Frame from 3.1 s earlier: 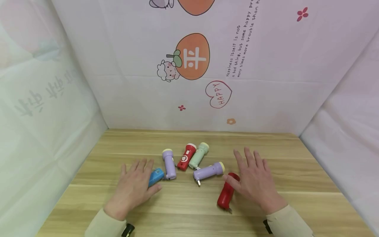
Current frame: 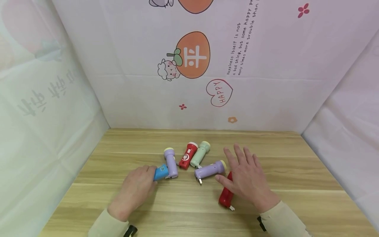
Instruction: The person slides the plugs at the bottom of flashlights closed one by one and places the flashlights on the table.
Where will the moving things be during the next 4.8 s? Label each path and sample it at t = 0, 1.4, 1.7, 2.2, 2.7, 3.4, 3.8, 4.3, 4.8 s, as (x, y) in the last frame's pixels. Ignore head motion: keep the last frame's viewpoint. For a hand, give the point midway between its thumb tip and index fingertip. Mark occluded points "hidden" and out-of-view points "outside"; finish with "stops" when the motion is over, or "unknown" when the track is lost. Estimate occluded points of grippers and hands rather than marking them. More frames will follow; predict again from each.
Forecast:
blue flashlight: (156, 174) (173, 177) (176, 177) (179, 178) (185, 178) (188, 179) (188, 180) stops
left hand: (159, 176) (175, 177) (178, 177) (182, 178) (187, 178) (189, 178) (190, 179) (191, 180) (192, 182)

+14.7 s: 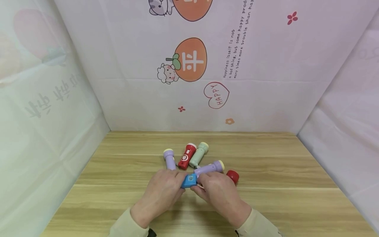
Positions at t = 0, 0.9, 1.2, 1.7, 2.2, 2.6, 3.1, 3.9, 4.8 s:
blue flashlight: (184, 181) (169, 178) (162, 175) (156, 171) (151, 169) (150, 170) (148, 169) hidden (147, 167)
left hand: (190, 182) (174, 176) (168, 173) (162, 171) (158, 170) (156, 173) (152, 175) unknown
right hand: (200, 187) (204, 184) (205, 183) (206, 181) (207, 179) (206, 179) stops

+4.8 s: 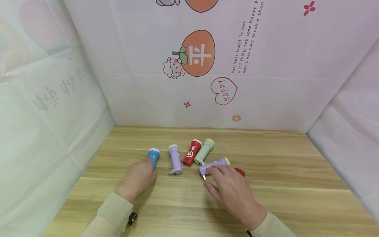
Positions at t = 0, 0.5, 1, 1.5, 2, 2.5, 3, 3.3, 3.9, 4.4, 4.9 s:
left hand: (156, 170) (156, 170) (156, 170) (157, 166) (173, 159) (179, 161) (180, 163) (180, 164) (179, 165) (179, 168) (179, 169)
right hand: (209, 178) (210, 178) (210, 178) (211, 178) (213, 175) stops

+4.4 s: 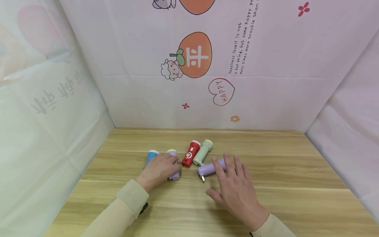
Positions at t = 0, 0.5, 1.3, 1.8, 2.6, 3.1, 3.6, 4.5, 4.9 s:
lavender flashlight: (173, 165) (173, 165) (173, 166) (173, 167) (175, 169) (178, 171) (182, 172) (189, 175) (189, 174)
left hand: (178, 169) (178, 170) (179, 170) (180, 169) (184, 169) (189, 173) (193, 174) (198, 176) (198, 175)

